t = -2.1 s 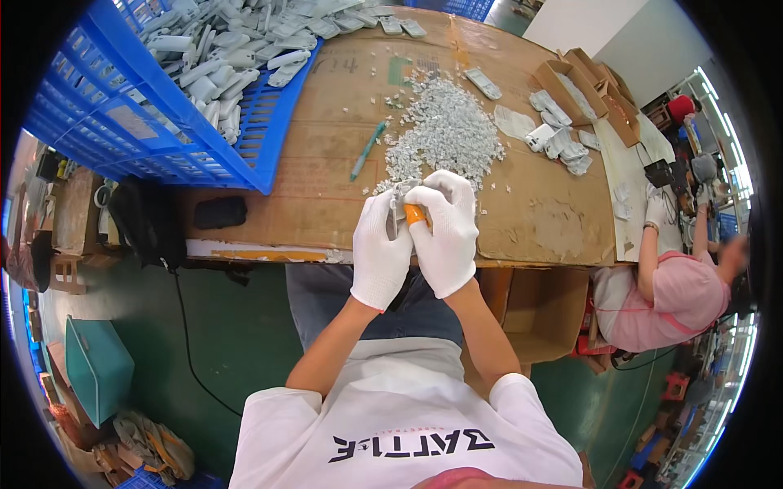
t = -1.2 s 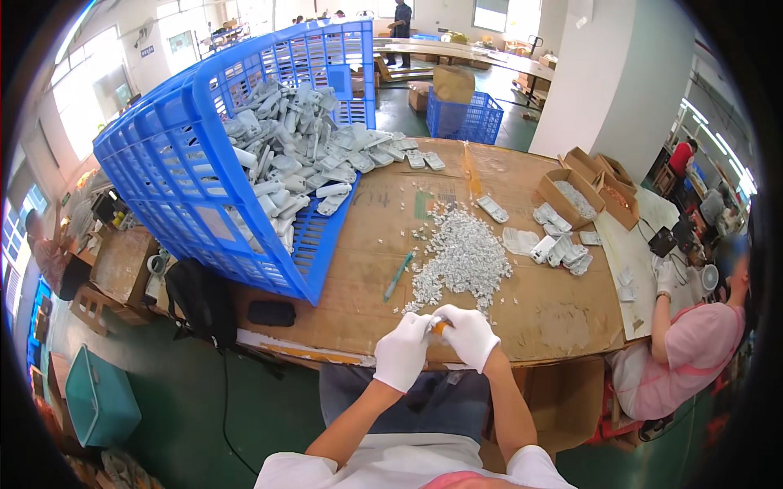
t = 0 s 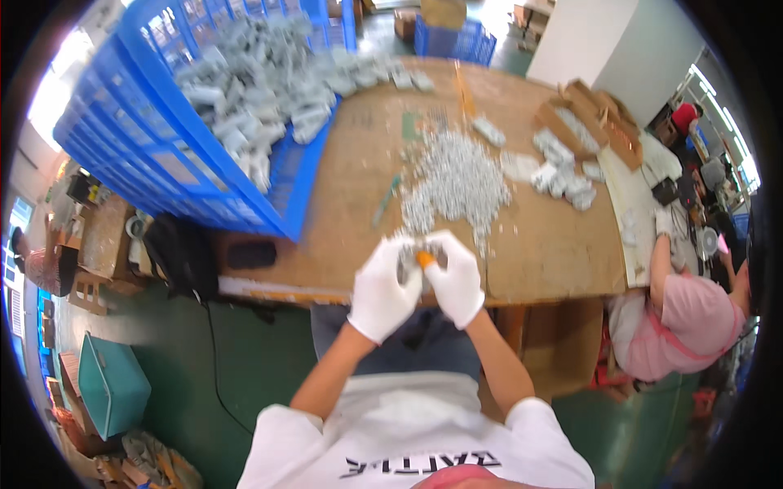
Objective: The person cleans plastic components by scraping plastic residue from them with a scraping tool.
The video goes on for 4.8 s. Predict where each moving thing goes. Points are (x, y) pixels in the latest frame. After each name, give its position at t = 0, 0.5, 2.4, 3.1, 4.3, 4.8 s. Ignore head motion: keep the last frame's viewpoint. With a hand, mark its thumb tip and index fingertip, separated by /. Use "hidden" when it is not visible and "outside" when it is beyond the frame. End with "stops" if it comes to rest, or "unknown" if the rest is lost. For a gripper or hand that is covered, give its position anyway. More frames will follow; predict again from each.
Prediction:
grey plastic casing: (414, 257) (425, 264) (419, 256) (452, 245) (459, 253) (462, 265)
left hand: (412, 264)/(411, 246) (416, 261)/(417, 247) (419, 268)/(415, 248) (436, 254)/(438, 234) (455, 260)/(455, 230) (448, 275)/(455, 244)
right hand: (424, 257)/(423, 246) (432, 264)/(434, 254) (422, 260)/(421, 248) (453, 262)/(464, 230) (466, 300)/(468, 266) (458, 301)/(462, 262)

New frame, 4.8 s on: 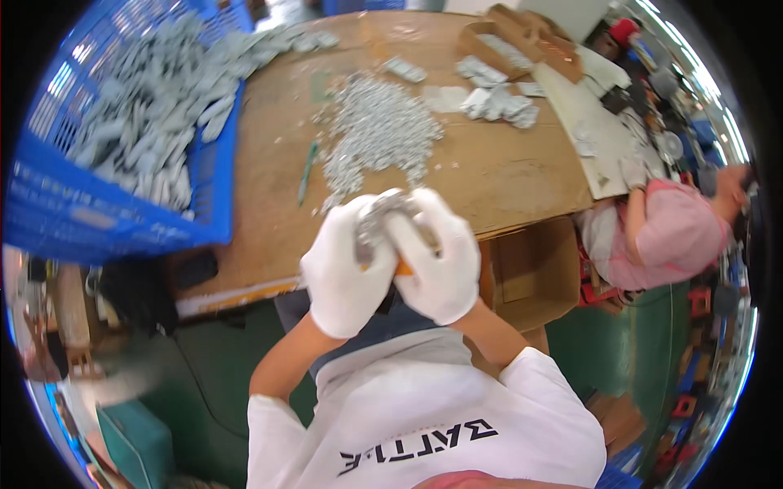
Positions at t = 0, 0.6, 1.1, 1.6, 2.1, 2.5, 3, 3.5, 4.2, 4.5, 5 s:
grey plastic casing: (385, 220) (430, 197) (581, 136) stops
bunch of grey plastic casings: hidden hidden hidden hidden hidden hidden hidden (238, 59) (231, 180) (238, 170) (239, 172)
left hand: (376, 235)/(371, 200) (422, 214)/(413, 183) (314, 187)/(317, 167) (258, 160)/(249, 142) (230, 124)/(225, 118) (231, 132)/(228, 126) (211, 109)/(204, 108) (246, 56)/(235, 50) (203, 112)/(200, 108) (222, 69)/(207, 63) (213, 95)/(209, 91)
right hand: (396, 259)/(385, 217) (432, 241)/(434, 225) (576, 151)/(579, 146) (453, 172)/(453, 164) (444, 192)/(449, 181) (450, 183)/(455, 175) (444, 193)/(447, 180) (459, 209)/(460, 193) (443, 188)/(446, 176) (453, 199)/(455, 186) (457, 195)/(456, 183)

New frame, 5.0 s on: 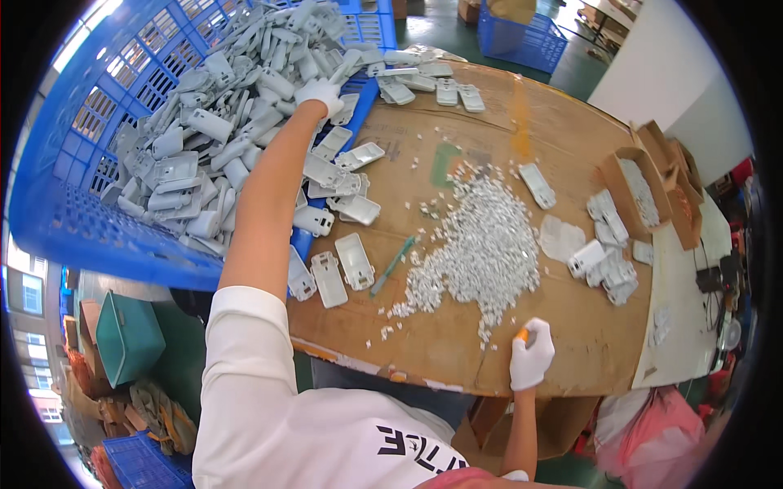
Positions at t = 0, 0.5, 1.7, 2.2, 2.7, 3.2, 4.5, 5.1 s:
grey plastic casing: hidden (607, 270) (607, 270) (607, 240) (519, 324) (456, 365) (432, 372) (435, 376)
bunch of grey plastic casings: (333, 202) (323, 202) (335, 242) stops
left hand: (334, 99)/(332, 90) (316, 135)/(317, 122) (569, 214)/(568, 204) (609, 240)/(607, 221) (502, 316)/(512, 280) (457, 365)/(461, 336) (427, 361)/(431, 352) (433, 374)/(441, 353)
right hand: (522, 337)/(527, 328) (510, 317)/(519, 313) (515, 319)/(519, 311) (510, 317)/(516, 309) (510, 362)/(512, 358) (474, 365)/(473, 361) (443, 370)/(445, 355) (450, 372)/(456, 354)

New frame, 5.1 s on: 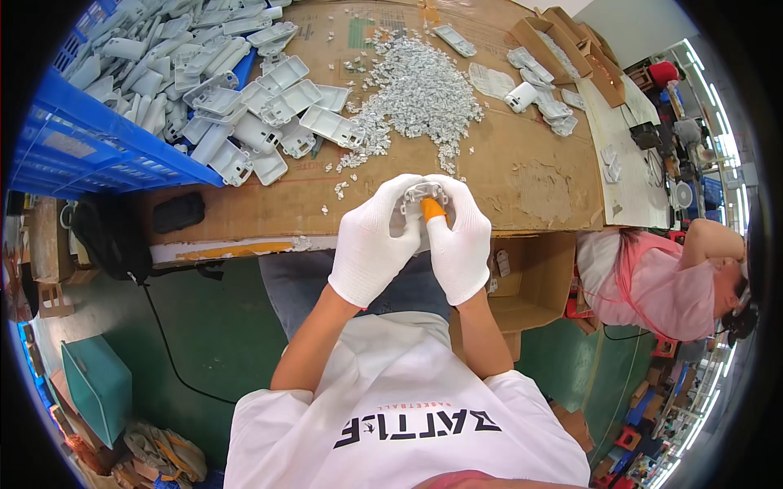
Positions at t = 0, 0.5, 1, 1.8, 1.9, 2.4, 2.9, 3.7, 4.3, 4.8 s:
grey plastic casing: (420, 208) (415, 210) (417, 217) (408, 209) (410, 209) (415, 225) (379, 207) (387, 232) stops
left hand: (414, 213)/(416, 179) (398, 219)/(399, 177) (406, 224)/(403, 195) (395, 224)/(392, 189) (395, 222)/(395, 189) (403, 232)/(404, 199) (376, 219)/(365, 181) (386, 241)/(376, 206) (381, 255)/(375, 218) (383, 253)/(377, 213)
right hand: (431, 207)/(432, 181) (413, 211)/(408, 190) (423, 217)/(411, 210) (410, 216)/(397, 204) (411, 216)/(399, 208) (415, 226)/(402, 215) (394, 241)/(395, 196) (407, 260)/(395, 229) (396, 266)/(388, 240) (399, 262)/(387, 235)

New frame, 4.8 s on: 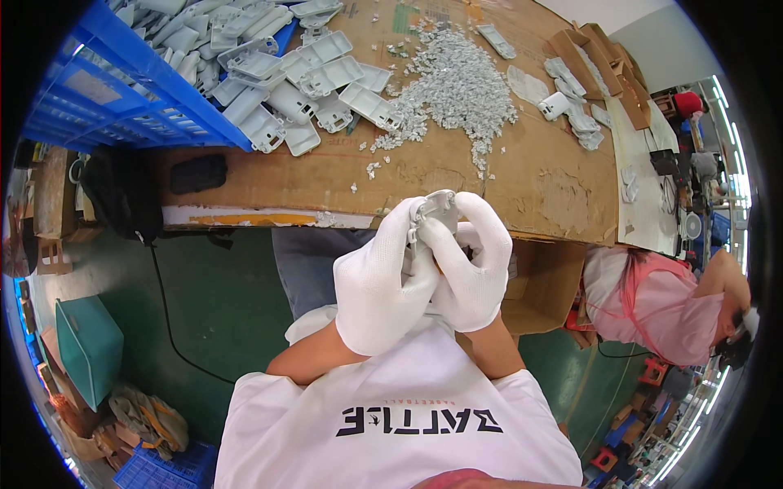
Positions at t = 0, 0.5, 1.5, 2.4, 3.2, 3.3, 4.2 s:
grey plastic casing: (429, 222) (431, 227) (620, 177) stops
grey plastic casing: (369, 108) (369, 108) (369, 108) (384, 109) (374, 105) (374, 117) (386, 169)
left hand: (414, 239)/(417, 198) (419, 244)/(416, 194) (335, 144)/(340, 106) (354, 121)/(366, 96) (372, 116)/(364, 84) (371, 121)/(361, 83) (390, 174)/(377, 139)
right hand: (426, 250)/(422, 221) (427, 269)/(431, 250) (605, 182)/(608, 175) (498, 192)/(501, 179) (479, 180)/(479, 179) (478, 179)/(479, 177) (402, 172)/(401, 161)

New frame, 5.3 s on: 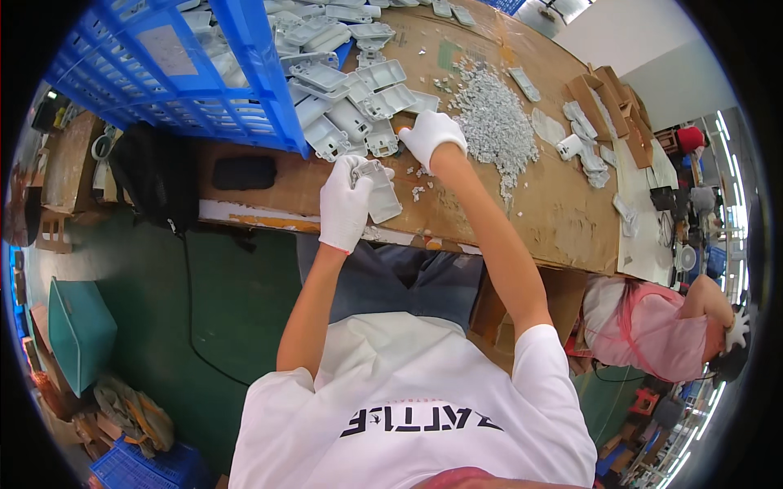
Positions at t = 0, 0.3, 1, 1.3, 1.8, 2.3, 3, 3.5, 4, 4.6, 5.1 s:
teal scraping knife: (438, 131) (442, 130) (496, 291) (501, 297) (494, 293) (496, 309) (494, 257) (614, 202) (520, 207) stops
grey plastic casing: (378, 191) (384, 192) (464, 238) (474, 239) (470, 233) (484, 247) (498, 218) (625, 214) (619, 216) stops
grey plastic casing: (380, 138) (380, 138) (380, 138) (380, 138) (380, 138) (380, 138) (380, 138) (380, 138) (415, 144) (436, 193) (463, 223)
left hand: (367, 178)/(371, 170) (369, 177)/(386, 166) (444, 232)/(463, 210) (455, 235)/(471, 215) (447, 232)/(470, 209) (459, 244)/(484, 223) (475, 209)/(488, 189) (363, 125)/(377, 110) (415, 166)/(418, 161) (448, 189)/(459, 186) (454, 225)/(466, 182)
right hand: (403, 132)/(422, 137) (429, 116)/(443, 126) (469, 263)/(476, 273) (474, 265)/(482, 274) (468, 252)/(479, 255) (465, 280)/(482, 278) (479, 253)/(494, 236) (613, 205)/(619, 217) (510, 215)/(513, 214) (525, 209)/(525, 200) (520, 213)/(521, 205)

